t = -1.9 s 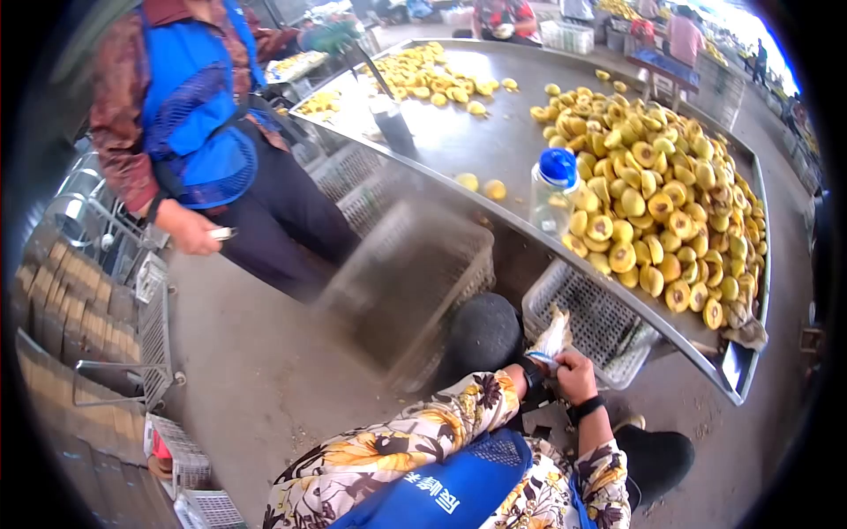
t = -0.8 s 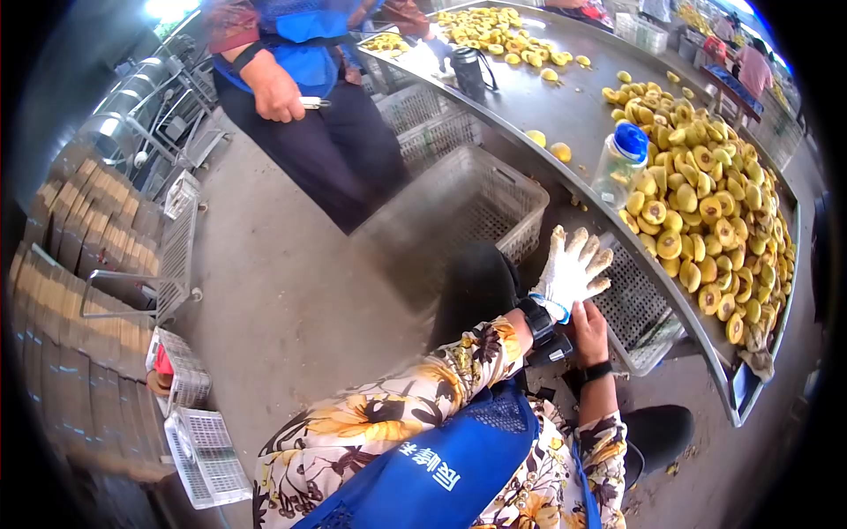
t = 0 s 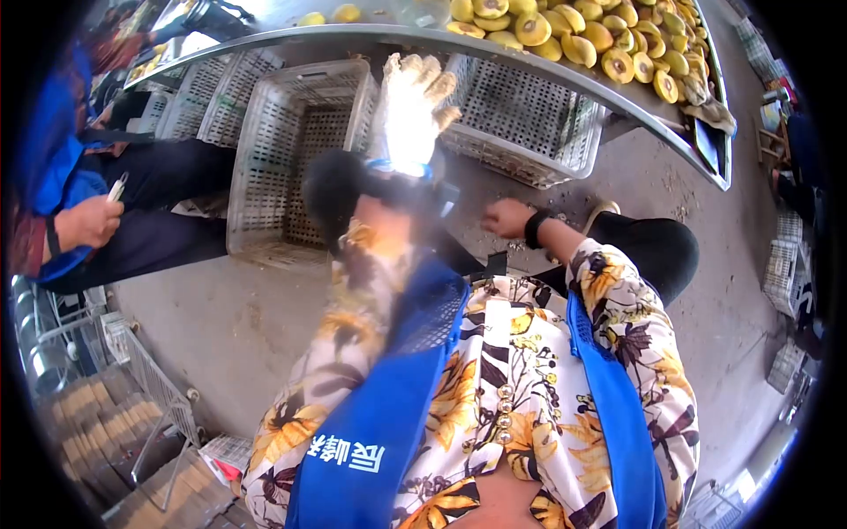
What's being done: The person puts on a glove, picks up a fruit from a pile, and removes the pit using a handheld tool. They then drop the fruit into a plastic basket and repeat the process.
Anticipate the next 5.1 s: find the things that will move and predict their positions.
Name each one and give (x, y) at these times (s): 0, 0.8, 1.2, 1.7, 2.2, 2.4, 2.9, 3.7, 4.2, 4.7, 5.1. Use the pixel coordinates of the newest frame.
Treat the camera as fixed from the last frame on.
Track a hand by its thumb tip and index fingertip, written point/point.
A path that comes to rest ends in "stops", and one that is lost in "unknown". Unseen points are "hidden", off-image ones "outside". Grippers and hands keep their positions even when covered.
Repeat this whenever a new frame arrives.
clear bottle with blue lid: (423, 12) (423, 12) (423, 12) (423, 12) (423, 12) (423, 12) (423, 12) (423, 12) (423, 12) (423, 12) outside
left hand: (416, 98)/(422, 71) (565, 43)/(584, 66) outside/(577, 29) (397, 41)/(395, 28) (431, 69)/(411, 61) (431, 68)/(426, 57) (454, 20)/(503, 9) (573, 105)/(590, 91) (528, 37)/(516, 39) outside outside
right hand: (482, 228)/(486, 225) (486, 208)/(488, 210) (500, 201)/(502, 203) (439, 86)/(435, 80) (427, 95)/(432, 82) (435, 97)/(439, 91) (510, 103)/(515, 104) (639, 101)/(636, 98) (651, 111)/(649, 109) (512, 5)/outside (391, 12)/outside

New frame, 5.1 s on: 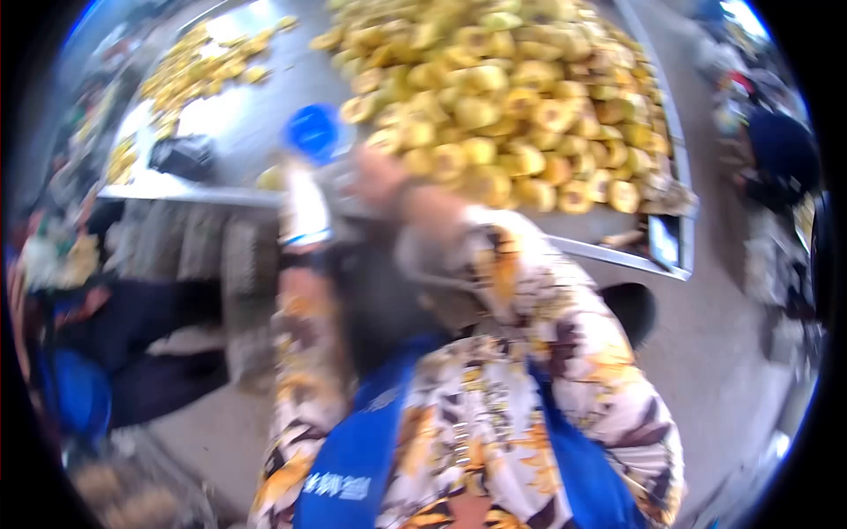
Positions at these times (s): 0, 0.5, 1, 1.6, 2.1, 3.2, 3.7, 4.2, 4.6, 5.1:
clear bottle with blue lid: (324, 149) (305, 145) stops
wooden-handled pitting tool: (619, 239) (619, 239) (616, 233) (614, 228) (495, 283) (577, 254) (536, 251) (531, 249) (510, 268) (501, 273)
yellow peach half: hidden hidden hidden hidden hidden (533, 236) (489, 240) stops
left hand: (287, 159)/(304, 169) (274, 156)/(278, 154) (268, 229)/(299, 192) (508, 204)/(514, 170) (507, 202)/(513, 176) (496, 234)/(492, 207) (458, 216)/(480, 211) (457, 213)/(484, 212) (460, 220)/(484, 218) (479, 235)/(483, 221)
right hand: (346, 187)/(352, 159) (346, 171)/(351, 135) (573, 206)/(580, 201) (623, 215)/(622, 211) (504, 285)/(503, 280) (544, 239)/(523, 233) (506, 252)/(510, 247) (514, 251)/(525, 238) (499, 278)/(510, 267) (490, 292)/(501, 282)

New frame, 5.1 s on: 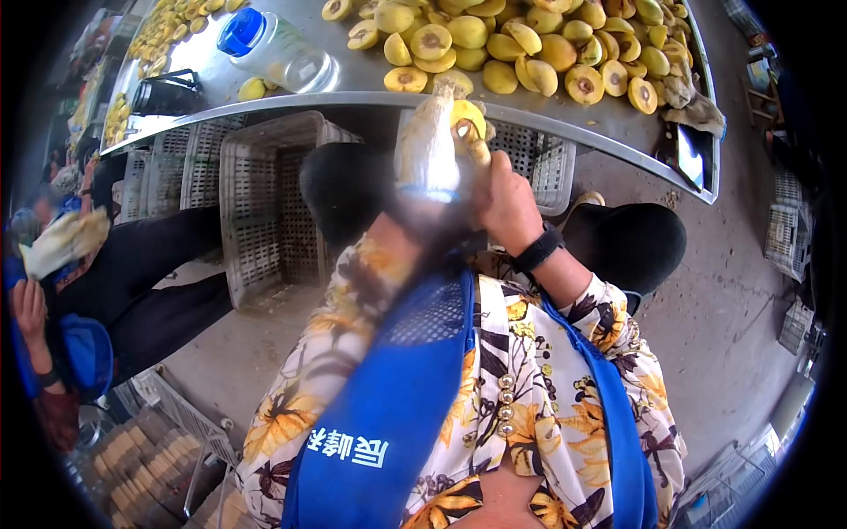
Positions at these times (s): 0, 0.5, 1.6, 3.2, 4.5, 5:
wooden-handled pitting tool: (478, 149) (472, 159) (502, 162) (452, 81) (482, 138) (481, 164)
yellow peach half: (467, 122) (472, 128) (437, 104) (305, 180) stops
yellow peach half: hidden hidden hidden (424, 77) (471, 112) (483, 131)
left hand: (457, 111)/(465, 98) (464, 110)/(471, 95) (403, 78)/(428, 88) (434, 89)/(447, 79) (461, 90)/(472, 83) (462, 93)/(482, 103)
right hand: (479, 185)/(492, 174) (471, 189)/(481, 174) (498, 194)/(489, 190) (444, 100)/(457, 83) (480, 172)/(494, 161) (481, 203)/(480, 195)

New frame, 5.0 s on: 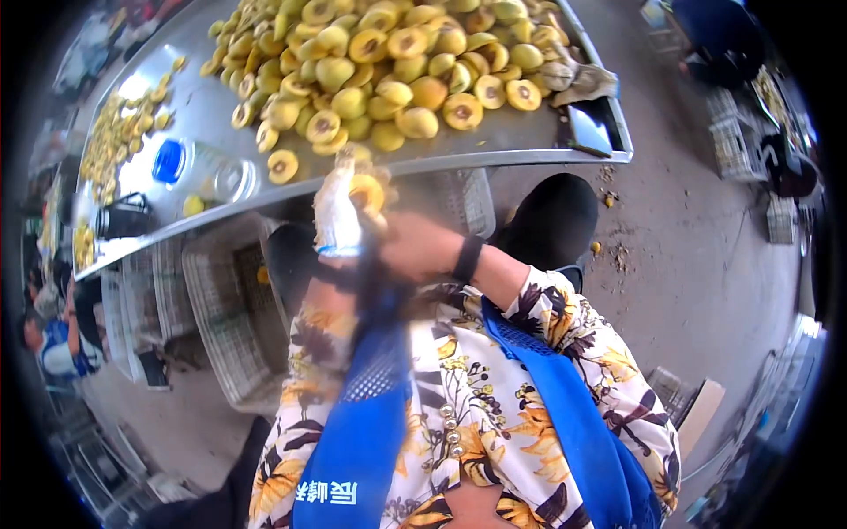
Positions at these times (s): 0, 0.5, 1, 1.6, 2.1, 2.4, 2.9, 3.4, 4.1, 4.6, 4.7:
wooden-handled pitting tool: (376, 221) (367, 238) (397, 231) (384, 163) (371, 194) (369, 198) (368, 211) (369, 221) (363, 221) (381, 223) (381, 219)
yellow peach half: (367, 193) (321, 200) (274, 249) (239, 291) stops
yellow peach half: (282, 167) (282, 167) (282, 167) (313, 176) (347, 186) (349, 186) (340, 193) (350, 192) (337, 186) hidden hidden
left hand: (343, 167)/(366, 167) (286, 175)/(317, 173) (262, 184)/(245, 187) (364, 191)/(366, 153) (318, 172)/(348, 163) (320, 167)/(348, 165) (328, 152)/(353, 164) (339, 163)/(352, 165) (322, 165)/(347, 166) (292, 149)/(269, 141) (325, 134)/(300, 122)
right hand: (386, 254)/(384, 247) (375, 263)/(374, 258) (401, 247)/(406, 231) (371, 176)/(368, 173) (367, 216)/(387, 204) (370, 223)/(386, 211) (369, 240)/(372, 228) (367, 251)/(364, 242) (365, 250)/(363, 246) (377, 242)/(386, 236) (378, 239)/(385, 232)

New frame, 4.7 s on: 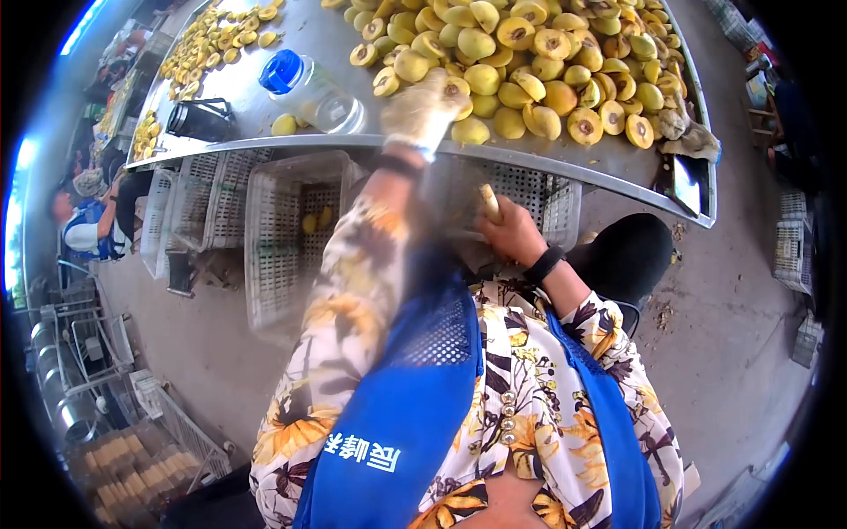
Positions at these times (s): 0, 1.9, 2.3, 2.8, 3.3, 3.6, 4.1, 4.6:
wooden-handled pitting tool: (488, 201) (538, 158) (489, 184) (479, 201) (480, 212) (499, 196) (505, 197) (519, 141)
yellow peach half: (454, 91) (469, 170) (476, 164) (472, 170) (482, 183) (346, 165) hidden hidden
yellow peach half: (453, 111) (453, 111) (453, 111) (453, 111) (453, 111) (453, 111) (468, 130) (487, 157)
left hand: (460, 101)/(434, 81) (474, 175)/(473, 144) (474, 151)/(479, 142) (461, 156)/(472, 153) (469, 153)/(482, 157) (339, 136)/(352, 138) (482, 109)/(465, 101) (454, 117)/(484, 132)
right hand: (481, 219)/(488, 214) (522, 172)/(541, 163) (489, 213)/(503, 201) (473, 227)/(475, 210) (474, 245)/(470, 237) (487, 223)/(487, 225) (493, 211)/(503, 198) (503, 151)/(498, 156)

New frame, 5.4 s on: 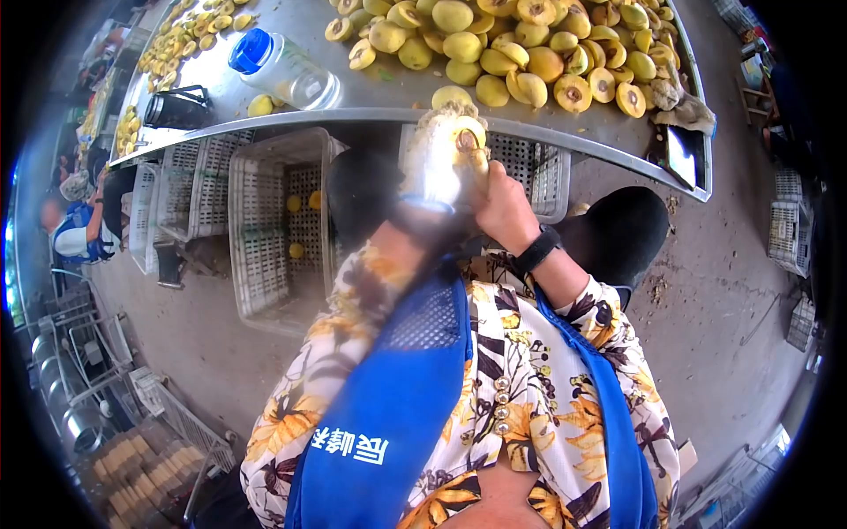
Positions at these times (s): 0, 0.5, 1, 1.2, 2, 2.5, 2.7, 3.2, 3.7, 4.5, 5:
wooden-handled pitting tool: (478, 157) (462, 172) (459, 180) (470, 164) (490, 163) (479, 142) (478, 148) (462, 168) (466, 158) (462, 200) (463, 186)
yellow peach half: (466, 135) (463, 145) (462, 149) (395, 130) (299, 191) (299, 191) (299, 191) (299, 191) (299, 191) hidden hidden
yellow peach half: (451, 99) (451, 99) (451, 99) (451, 99) (444, 96) (463, 120) (471, 122) (458, 137) (460, 121) hidden hidden
yellow peach half: (261, 106) (261, 106) (261, 106) (261, 106) (261, 106) (261, 106) (261, 106) (261, 106) (261, 106) (235, 105) (220, 105)
left hand: (440, 114)/(466, 112) (454, 117)/(466, 116) (447, 111)/(466, 123) (361, 107)/(390, 109) (453, 85)/(449, 83) (444, 87)/(467, 98) (460, 103)/(472, 104) (449, 97)/(459, 105) (428, 83)/(457, 101) (270, 89)/(264, 92) (219, 96)/(222, 94)
right hand: (475, 193)/(486, 179) (458, 197)/(468, 186) (452, 208)/(454, 207) (468, 191)/(466, 193) (481, 183)/(493, 170) (479, 171)/(491, 159) (474, 183)/(485, 170) (459, 193)/(461, 188) (466, 192)/(465, 185) (468, 220)/(462, 207) (465, 209)/(472, 200)

